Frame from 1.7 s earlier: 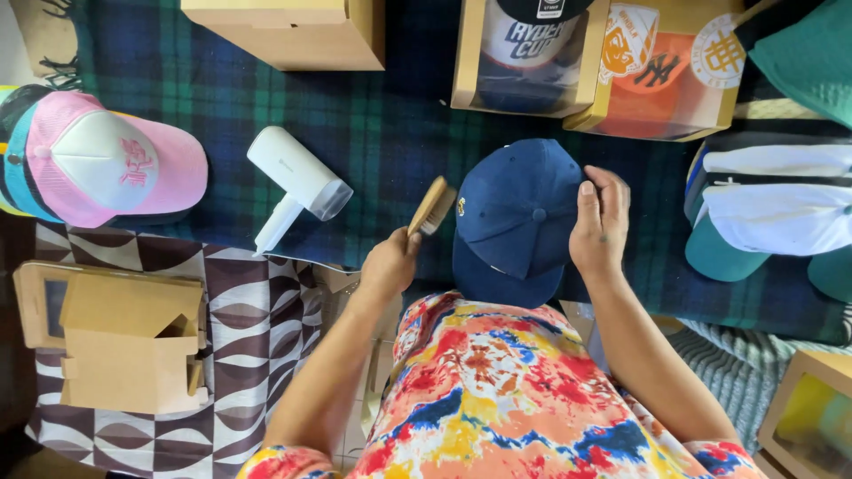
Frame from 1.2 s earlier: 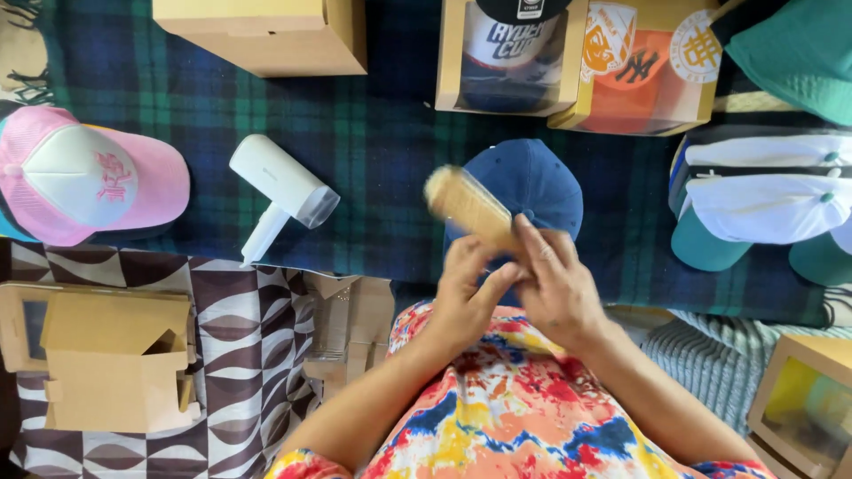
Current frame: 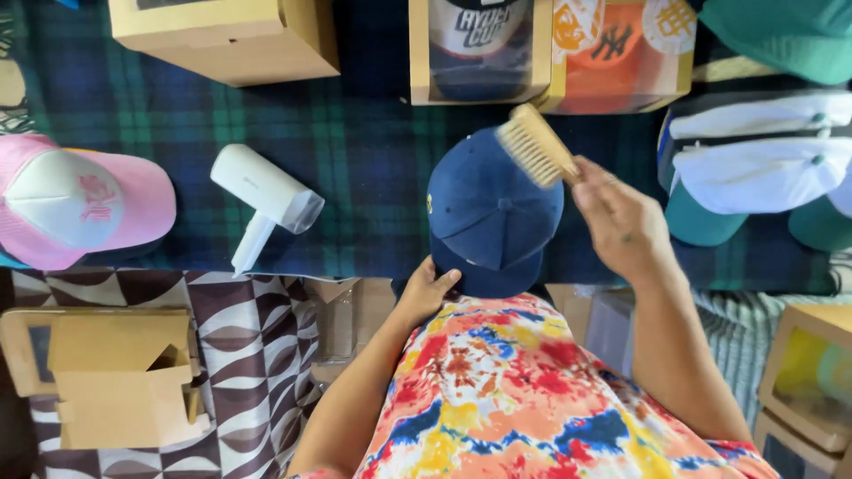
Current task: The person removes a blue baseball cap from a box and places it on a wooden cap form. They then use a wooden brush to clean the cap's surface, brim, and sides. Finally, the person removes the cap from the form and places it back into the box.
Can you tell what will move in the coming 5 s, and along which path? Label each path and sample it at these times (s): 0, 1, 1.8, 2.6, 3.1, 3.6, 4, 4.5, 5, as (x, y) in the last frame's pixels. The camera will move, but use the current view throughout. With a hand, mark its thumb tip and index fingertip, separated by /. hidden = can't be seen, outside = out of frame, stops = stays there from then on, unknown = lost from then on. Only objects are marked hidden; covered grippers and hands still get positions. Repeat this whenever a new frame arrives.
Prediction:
wooden bristle brush: (538, 148) (592, 216) (558, 214) (559, 198) (564, 132) (579, 176) (533, 237) (446, 267) (435, 306)
left hand: (452, 268)/(447, 258) (453, 267)/(447, 256) (453, 271)/(449, 258) (455, 269)/(451, 259) (459, 273)/(455, 260) (458, 273)/(455, 259) (453, 270)/(454, 259) (381, 258)/(436, 269) (384, 251)/(432, 262)
right hand: (575, 184)/(574, 159) (589, 268)/(604, 272) (582, 245)/(583, 246) (575, 221)/(559, 239) (584, 182)/(594, 188) (581, 220)/(584, 232) (562, 277)/(583, 289) (470, 304)/(489, 298) (465, 318)/(481, 312)

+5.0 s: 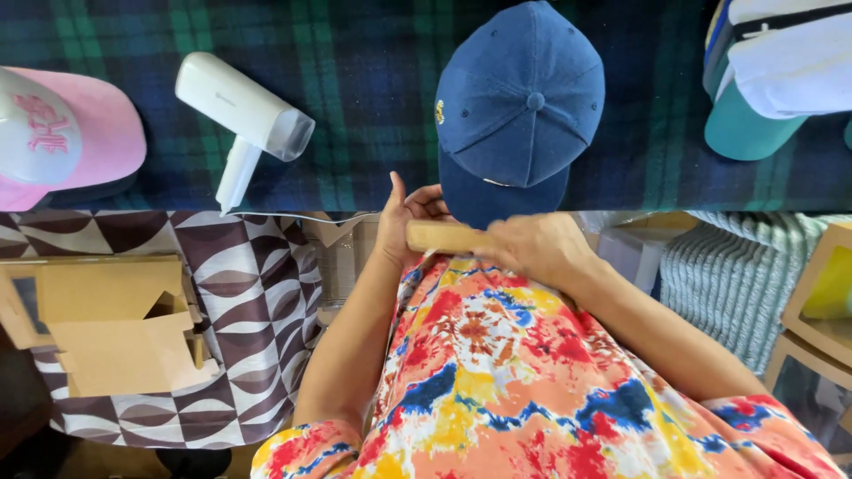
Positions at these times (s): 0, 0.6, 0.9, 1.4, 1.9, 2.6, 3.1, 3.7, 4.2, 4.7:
wooden bristle brush: (449, 237) (478, 228) (599, 196) (599, 199) (595, 199) (544, 132) (523, 39) (566, 7) (583, 2) (583, 55)
left hand: (389, 177)/(444, 189) (449, 186)/(457, 193) (450, 185)/(457, 192) (447, 187)/(454, 194) (446, 188)/(447, 206) (513, 199)/(513, 189) (536, 191)/(553, 169) (535, 198)/(551, 169) (535, 184)/(550, 168) (543, 185)/(562, 167)
right hand: (483, 249)/(501, 243) (521, 242)/(532, 235) (622, 224)/(634, 214) (619, 220)/(632, 222) (616, 226)/(647, 237) (592, 152)/(597, 131) (586, 60)/(584, 46) (612, 52)/(600, 35) (620, 54)/(607, 39) (621, 131)/(614, 90)

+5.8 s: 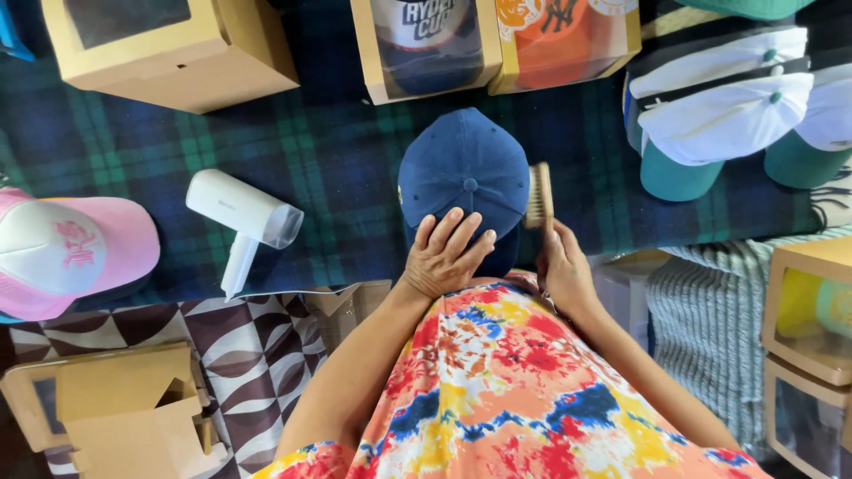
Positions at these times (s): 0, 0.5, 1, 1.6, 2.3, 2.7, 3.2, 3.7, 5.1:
wooden bristle brush: (541, 200) (535, 175) (432, 112) (477, 101) (389, 165) (422, 124) (394, 173) (373, 209) (376, 197)
left hand: (485, 251)/(497, 235) (491, 252)/(496, 235) (455, 166)/(448, 182) (466, 104)/(441, 123) (374, 179)/(365, 180) (405, 169)/(393, 137) (402, 220)/(381, 189) (382, 236)/(366, 209) (365, 235)/(360, 207)
right hand: (549, 231)/(543, 218) (547, 179)/(541, 178) (478, 224)/(472, 204) (477, 228)/(477, 221) (476, 220)/(474, 216) (487, 187)/(489, 183) (496, 168)/(493, 143) (502, 168)/(498, 140) (513, 162)/(510, 141)

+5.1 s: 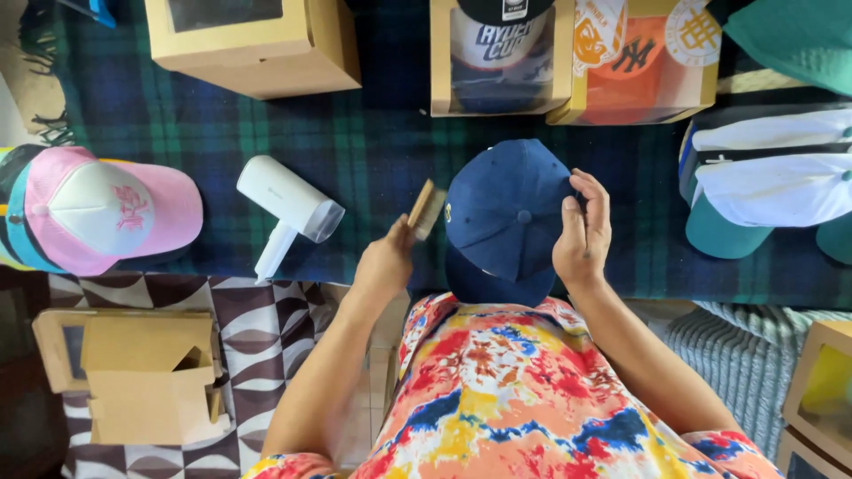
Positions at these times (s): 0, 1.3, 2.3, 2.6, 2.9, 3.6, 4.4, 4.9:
wooden bristle brush: (425, 212) (421, 227) (551, 173) (557, 148) (595, 184) (520, 282) (500, 289) (476, 301)
left hand: (408, 247)/(407, 218) (411, 252)/(404, 226) (473, 281)/(449, 255) (475, 282)/(453, 257) (475, 278)/(457, 253) (472, 280)/(459, 256) (404, 264)/(452, 274) (428, 260)/(454, 272)
right hand: (572, 203)/(573, 182) (583, 207)/(584, 201) (574, 224)/(597, 225) (585, 180)/(598, 200) (609, 222)/(592, 247) (562, 310)/(576, 320) (530, 318)/(547, 321) (502, 325)/(516, 320)

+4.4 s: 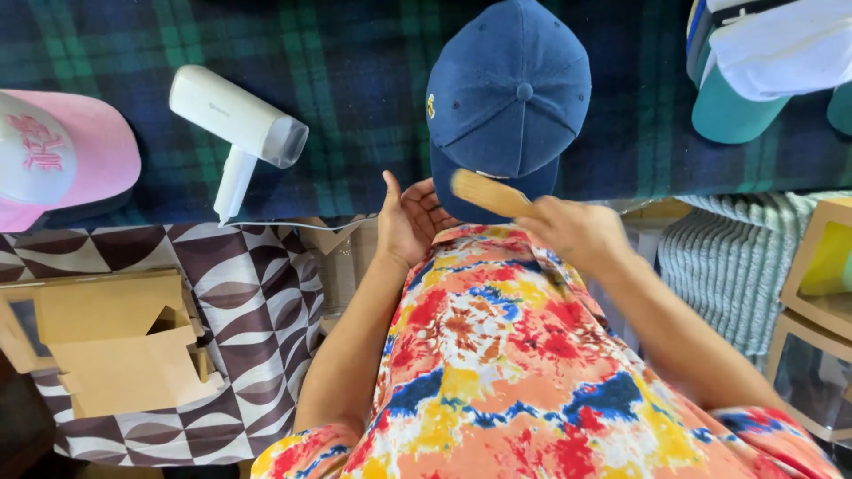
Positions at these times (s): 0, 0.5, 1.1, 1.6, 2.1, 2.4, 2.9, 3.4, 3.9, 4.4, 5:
wooden bristle brush: (494, 197) (469, 210) (568, 188) (558, 180) (616, 76) (591, 92) (575, 92) outside (605, 23) (580, 44) (515, 38)
left hand: (384, 178)/(439, 185) (410, 173)/(441, 184) (436, 183)/(437, 187) (441, 191)/(443, 184) (444, 190)/(447, 187) (443, 190)/(447, 188) (440, 177)/(433, 188) (531, 73)/(512, 38) (558, 20)/(529, 40) (544, 46)/(528, 7) (473, 104)/(475, 57)
right hand: (530, 224)/(547, 225) (500, 234)/(515, 227) (592, 201)/(621, 214) (592, 177)/(609, 174) (611, 133)/(634, 145) (603, 133)/(579, 159) (597, 118)/(589, 144) (536, 149)/(538, 104) (541, 146)/(536, 139) (544, 136)/(540, 130) (576, 86)/(576, 83)

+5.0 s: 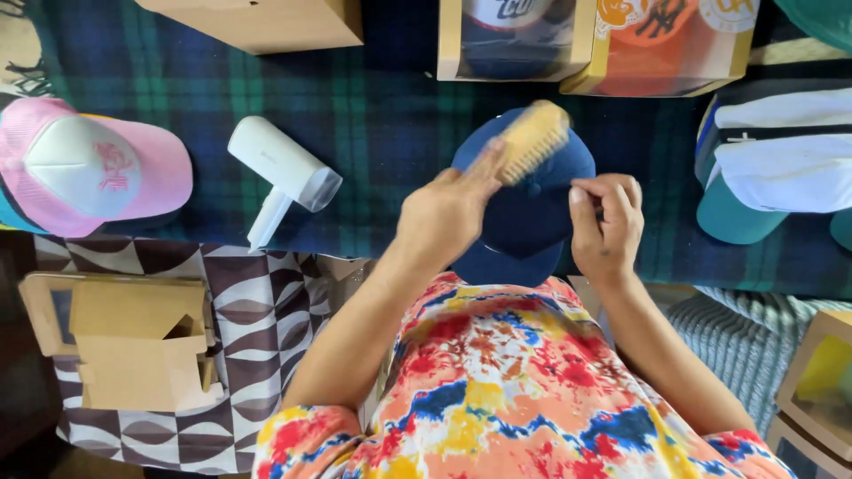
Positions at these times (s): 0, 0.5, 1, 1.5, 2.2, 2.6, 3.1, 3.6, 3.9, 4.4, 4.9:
wooden bristle brush: (528, 144) (528, 197) (461, 222) (432, 236) (475, 280) (465, 279) (363, 199) (505, 240) (498, 247) (605, 151) (525, 147)
left hand: (486, 190)/(493, 154) (495, 244)/(498, 213) (446, 251)/(441, 230) (406, 248)/(401, 237) (426, 263)/(426, 261) (410, 261)/(423, 265) (392, 238)/(394, 234) (464, 256)/(445, 222) (466, 252)/(459, 236) (464, 251)/(445, 223) (545, 261)/(558, 253)
right hand: (578, 187)/(579, 184) (573, 161)/(578, 140) (574, 162)/(578, 137) (575, 165)/(577, 139) (572, 165)/(575, 139) (573, 163)/(576, 136) (527, 217)/(535, 201) (554, 270)/(558, 257) (563, 265)/(560, 260) (619, 203)/(624, 204) (567, 177)/(574, 170)

